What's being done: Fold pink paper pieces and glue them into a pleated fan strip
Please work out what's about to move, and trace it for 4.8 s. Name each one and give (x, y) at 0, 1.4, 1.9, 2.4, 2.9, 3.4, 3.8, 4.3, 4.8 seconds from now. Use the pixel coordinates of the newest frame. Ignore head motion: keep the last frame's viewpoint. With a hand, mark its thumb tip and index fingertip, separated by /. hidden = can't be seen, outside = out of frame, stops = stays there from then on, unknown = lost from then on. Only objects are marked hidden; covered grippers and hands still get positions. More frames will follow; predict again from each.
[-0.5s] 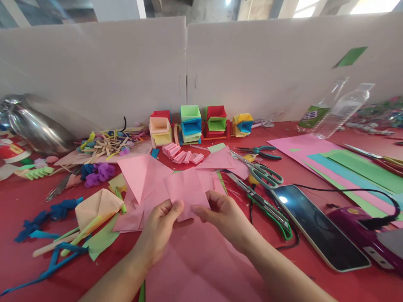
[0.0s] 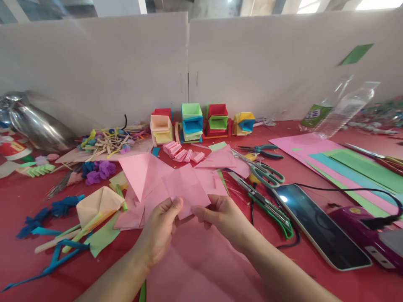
small pink paper square: (186, 190) (193, 204) (194, 201) (181, 206) (186, 205) (191, 201) (191, 206) (188, 209) (178, 211)
left hand: (186, 198)/(196, 200) (192, 203)/(200, 200) (183, 197)/(194, 192) (175, 191)/(184, 190) (181, 196)/(188, 196) (178, 195)/(183, 199) (178, 193)/(181, 199) (179, 195)/(186, 194) (159, 185)/(184, 188)
right hand: (192, 208)/(198, 215) (198, 201)/(199, 202) (202, 196)/(195, 198) (200, 213)/(181, 198) (194, 207)/(192, 211) (193, 203)/(193, 203) (195, 204)/(195, 211) (193, 209)/(184, 210) (196, 220)/(174, 199)

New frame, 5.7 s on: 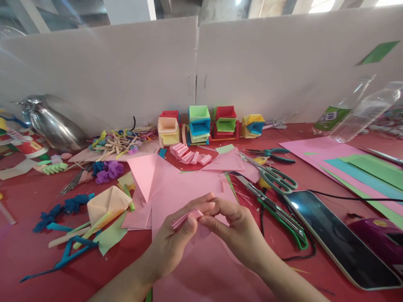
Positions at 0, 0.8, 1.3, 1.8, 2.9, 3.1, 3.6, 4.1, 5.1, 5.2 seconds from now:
small pink paper square: (194, 223) (202, 225) (210, 232) (211, 233) (197, 209) (197, 216) (194, 225) (199, 223) (207, 206) (207, 202)
left hand: (196, 213)/(212, 202) (205, 217)/(218, 219) (211, 224)/(219, 237) (212, 226)/(220, 244) (190, 201)/(187, 217) (196, 206)/(191, 208) (195, 208)/(194, 214) (194, 204)/(203, 219) (198, 209)/(201, 214) (199, 209)/(201, 212)
right hand: (199, 215)/(200, 222) (209, 207)/(205, 203) (207, 208)/(210, 215) (205, 209)/(208, 217) (201, 206)/(209, 221) (201, 214)/(210, 229) (200, 218)/(204, 238) (203, 211)/(204, 220) (214, 193)/(212, 187) (211, 198)/(210, 193)

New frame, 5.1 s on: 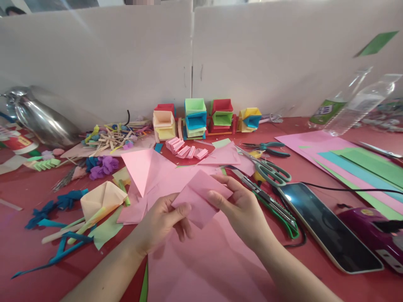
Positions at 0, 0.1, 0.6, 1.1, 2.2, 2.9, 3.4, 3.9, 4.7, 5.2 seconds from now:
small pink paper square: (201, 199) (201, 195) (202, 200) (202, 205) (191, 200) (196, 203) (201, 194) (201, 200) (202, 200) (204, 197)
left hand: (193, 202)/(196, 207) (194, 202)/(196, 205) (193, 201)/(188, 190) (191, 195)/(186, 214) (181, 190)/(187, 200) (190, 196)/(196, 204) (194, 201)/(190, 216) (194, 201)/(193, 215) (190, 197)/(192, 215) (199, 207)/(201, 214)
right hand: (209, 186)/(208, 180) (206, 191)/(206, 186) (205, 199)/(199, 194) (199, 201)/(202, 207) (199, 199)/(209, 209) (202, 195)/(205, 200) (205, 189)/(207, 205) (201, 195)/(199, 201) (203, 195)/(199, 198) (205, 192)/(203, 195)

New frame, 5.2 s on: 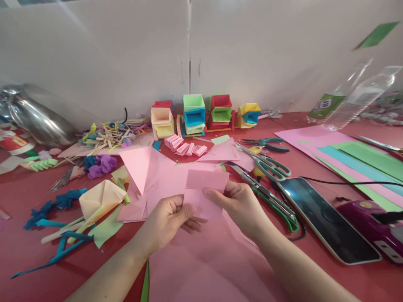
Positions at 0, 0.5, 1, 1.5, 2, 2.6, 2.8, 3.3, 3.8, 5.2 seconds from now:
small pink paper square: (204, 194) (200, 190) (196, 186) (200, 198) (182, 206) (191, 209) (194, 213) (196, 207) (204, 225) (192, 217)
left hand: (199, 203)/(201, 210) (193, 199)/(194, 203) (189, 193)/(188, 190) (189, 192)/(190, 204) (166, 180)/(185, 184) (192, 197)/(210, 201) (195, 203)/(213, 212) (198, 207)/(205, 208) (205, 216)/(213, 227) (193, 201)/(187, 214)
right hand: (205, 188)/(202, 192) (194, 203)/(198, 209) (200, 206)/(201, 203) (200, 196)/(199, 195) (202, 213)/(182, 186) (203, 200)/(197, 199) (199, 203)/(200, 211) (205, 192)/(210, 201) (200, 200)/(201, 208) (194, 212)/(203, 223)

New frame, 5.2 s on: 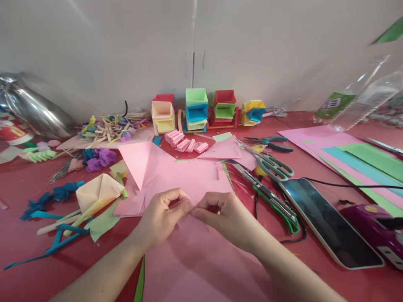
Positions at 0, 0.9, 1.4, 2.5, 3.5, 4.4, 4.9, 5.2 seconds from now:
small pink paper square: (191, 215) (193, 216) (190, 209) (191, 197) (191, 197) (192, 202) (192, 209) (193, 213)
left hand: (192, 199)/(185, 212) (195, 202)/(190, 211) (188, 191)/(182, 201) (189, 192)/(186, 206) (189, 197)/(186, 204) (191, 198)/(184, 219) (190, 200)/(189, 211) (190, 203)/(189, 215)
right hand: (192, 210)/(201, 221) (198, 209)/(199, 217) (202, 197)/(203, 206) (200, 195)/(197, 185) (197, 194)/(196, 189) (193, 201)/(199, 208) (195, 202)/(196, 211) (198, 200)/(199, 210)

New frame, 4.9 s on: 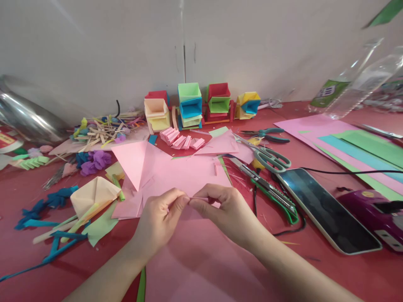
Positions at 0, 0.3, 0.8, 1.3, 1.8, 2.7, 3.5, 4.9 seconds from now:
small pink paper square: (190, 207) (191, 210) (194, 209) (195, 204) (196, 206) (196, 198) (195, 186) (188, 209)
left hand: (187, 198)/(188, 209) (187, 201)/(188, 213) (187, 197)/(187, 204) (185, 192)/(183, 199) (185, 192)/(182, 201) (187, 192)/(184, 202) (190, 194)/(185, 203) (187, 195)/(183, 209)
right hand: (192, 200)/(194, 209) (195, 198)/(197, 208) (201, 198)/(197, 208) (206, 192)/(204, 200) (203, 189)/(202, 196) (210, 183)/(210, 194) (196, 192)/(206, 198) (200, 214)/(214, 213)

